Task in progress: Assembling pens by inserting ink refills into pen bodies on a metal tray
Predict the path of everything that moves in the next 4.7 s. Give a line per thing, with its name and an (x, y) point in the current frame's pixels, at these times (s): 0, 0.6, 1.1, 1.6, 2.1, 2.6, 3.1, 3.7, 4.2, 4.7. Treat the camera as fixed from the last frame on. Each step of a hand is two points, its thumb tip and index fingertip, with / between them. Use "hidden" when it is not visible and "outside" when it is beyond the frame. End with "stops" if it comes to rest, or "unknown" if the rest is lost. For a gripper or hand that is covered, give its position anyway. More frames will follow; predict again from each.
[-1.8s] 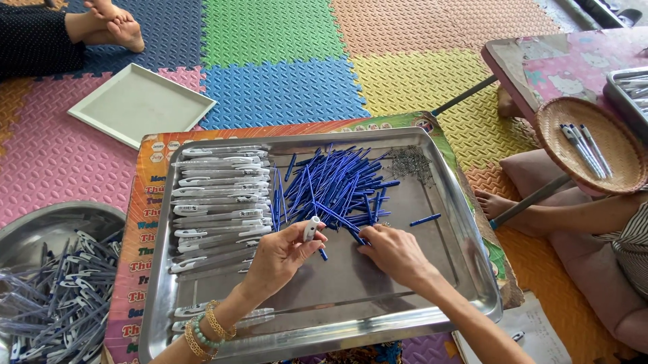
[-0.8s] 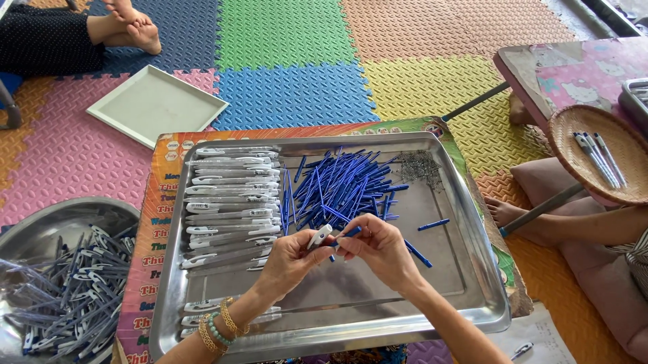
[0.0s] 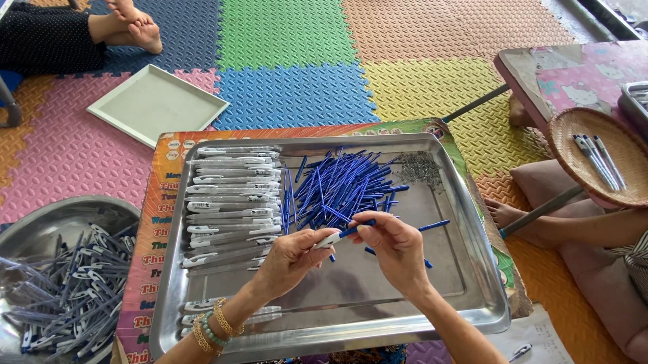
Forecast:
clear pen barrel with white clip: (322, 244) (323, 244) (324, 244) (316, 233) (44, 254) (84, 277) (82, 297) hidden hidden hidden
short blue pen plunger: (356, 229) (353, 229) (351, 228) (329, 227) (46, 237) hidden hidden hidden hidden hidden
thin blue ink refill: hidden hidden hidden hidden hidden hidden (386, 223) (422, 213) (451, 202) (371, 227)
left hand: (327, 253)/(336, 232) (328, 255)/(337, 233) (329, 256)/(337, 232) (317, 247)/(327, 222) (54, 251)/(44, 246) (94, 270)/(89, 253) (95, 283)/(83, 271) (91, 264)/(57, 242) (295, 265)/(302, 251) (369, 249)/(375, 235)
right hand: (361, 230)/(355, 218) (354, 231)/(350, 219) (347, 233)/(353, 218) (352, 244)/(346, 213) (360, 236)/(367, 227) (367, 232)/(366, 219) (394, 228)/(381, 225) (421, 214)/(420, 208) (467, 191)/(461, 195) (408, 195)/(400, 187)

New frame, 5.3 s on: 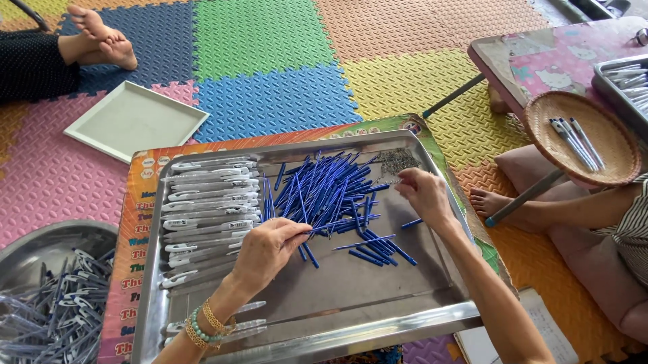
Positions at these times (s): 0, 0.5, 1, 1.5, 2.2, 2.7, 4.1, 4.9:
thin blue ink refill: (312, 230) (323, 231) (323, 232) (322, 247) (323, 239) (329, 231) hidden hidden
clear pen barrel with white clip: hidden hidden hidden hidden (216, 277) (280, 263) (296, 247) (295, 248)
tiny metal spring: (398, 180) (352, 230) (351, 231) (324, 248) (308, 257) (300, 254) hidden hidden
left hand: (306, 234)/(311, 230) (301, 235)/(306, 234) (301, 235)/(305, 236) (310, 244)/(315, 247) (234, 275)/(247, 264) (280, 272)/(288, 254) (293, 255)/(304, 235) (296, 258)/(301, 239)
right hand: (395, 187)/(398, 175) (363, 231)/(355, 227) (363, 232)/(354, 229) (330, 252)/(321, 245) (317, 250)/(313, 244) (313, 246)/(312, 245) (335, 229)/(333, 215) (329, 229)/(321, 221)

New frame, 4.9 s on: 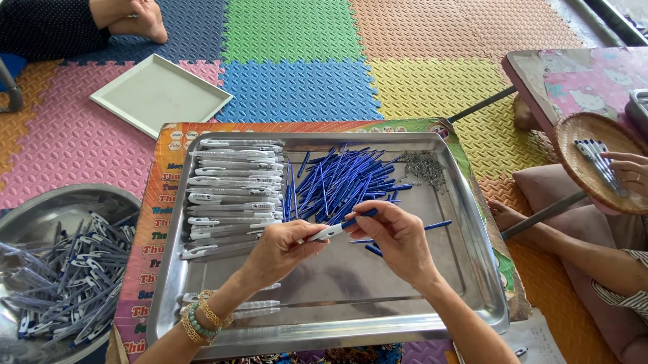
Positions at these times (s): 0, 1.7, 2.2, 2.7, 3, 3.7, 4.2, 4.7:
thin blue ink refill: (364, 242) (364, 242) (376, 241) (444, 193) (418, 179) (360, 232) (393, 221) (392, 222)
tiny metal spring: hidden hidden hidden hidden hidden (351, 234) (326, 224) (331, 225)
right hand: (359, 220)/(352, 211) (394, 226)/(394, 221) (384, 243)/(386, 239) (437, 196)/(436, 189) (428, 186)/(420, 183) (357, 241)/(358, 236) (379, 223)/(381, 217) (379, 224)/(381, 218)

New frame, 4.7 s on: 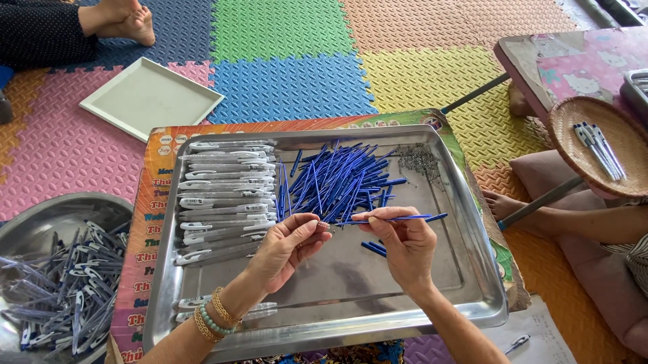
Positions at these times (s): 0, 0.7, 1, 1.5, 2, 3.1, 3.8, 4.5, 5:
thin blue ink refill: (385, 219) (374, 222) (364, 228) (370, 228) (361, 230) (368, 262) (361, 266) hidden hidden
clear pen barrel with white clip: (200, 301) (200, 301) (200, 301) (200, 301) (200, 301) (256, 229) (286, 235) (318, 245) (322, 242)
tiny metal spring: (325, 223) (323, 223) (312, 230) (311, 225) (313, 229) (322, 254) (329, 253) hidden hidden
left hand: (311, 223)/(317, 218) (313, 228)/(320, 224) (301, 228)/(305, 222) (293, 224)/(301, 218) (301, 230)/(308, 225) (242, 220)/(236, 196) (270, 231)/(265, 216) (326, 260)/(331, 243) (328, 259)/(333, 235)
right hand: (372, 222)/(373, 215) (362, 221)/(363, 219) (352, 227)/(355, 226) (359, 226)/(361, 226) (350, 227)/(353, 226) (354, 264)/(361, 262) (335, 261)/(340, 258) (386, 235)/(381, 222) (404, 240)/(407, 237)

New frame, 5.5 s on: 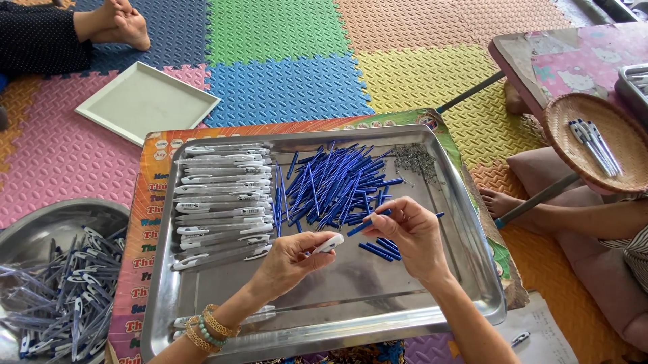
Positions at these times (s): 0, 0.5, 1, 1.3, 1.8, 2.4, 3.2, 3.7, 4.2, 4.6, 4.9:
short blue pen plunger: (369, 222) (358, 229) (355, 231) (344, 230) (340, 234) (342, 232) hidden hidden hidden hidden hidden
thin blue ink refill: hidden hidden hidden hidden hidden hidden hidden (362, 201) (373, 210) (366, 213) (363, 214)
right hand: (377, 220)/(375, 213) (363, 230)/(360, 221) (349, 237)/(353, 226) (351, 238)/(351, 217) (343, 246)/(338, 228) (347, 233)/(342, 224) (371, 223)/(367, 213) (351, 209)/(355, 189) (361, 220)/(364, 215) (353, 224)/(355, 216) (350, 224)/(353, 217)

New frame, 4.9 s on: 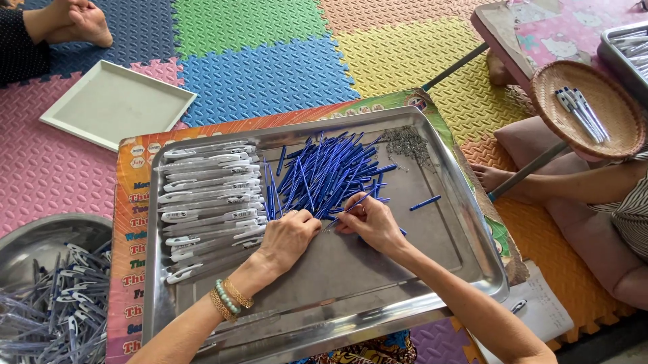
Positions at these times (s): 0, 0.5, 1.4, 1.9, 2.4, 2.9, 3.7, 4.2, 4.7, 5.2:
thin blue ink refill: (354, 205) (358, 206) (358, 211) (344, 228) (370, 222) (379, 223) (373, 244) (371, 249) hidden hidden
clear pen barrel with white clip: (239, 330) (239, 330) (239, 330) (239, 330) (243, 321) (237, 324) (272, 234) (296, 242) (314, 254) (291, 258)
tiny metal spring: hidden (314, 224) (319, 225) (309, 244) (338, 236) (346, 237) (327, 244) hidden hidden hidden
left hand: (317, 230)/(313, 229) (314, 227)/(312, 225) (313, 227)/(315, 227) (302, 250)/(303, 243) (255, 304)/(253, 300) (234, 321)/(234, 310) (255, 225)/(255, 216) (276, 232)/(278, 224) (316, 255)/(316, 237) (301, 247)/(304, 228)
right hand: (343, 217)/(345, 209) (346, 218)/(349, 210) (341, 218)/(346, 212) (324, 238)/(328, 236) (354, 232)/(356, 228) (362, 233)/(364, 230) (349, 250)/(353, 243) (339, 251)/(344, 245) (337, 237)/(330, 215) (356, 223)/(350, 207)

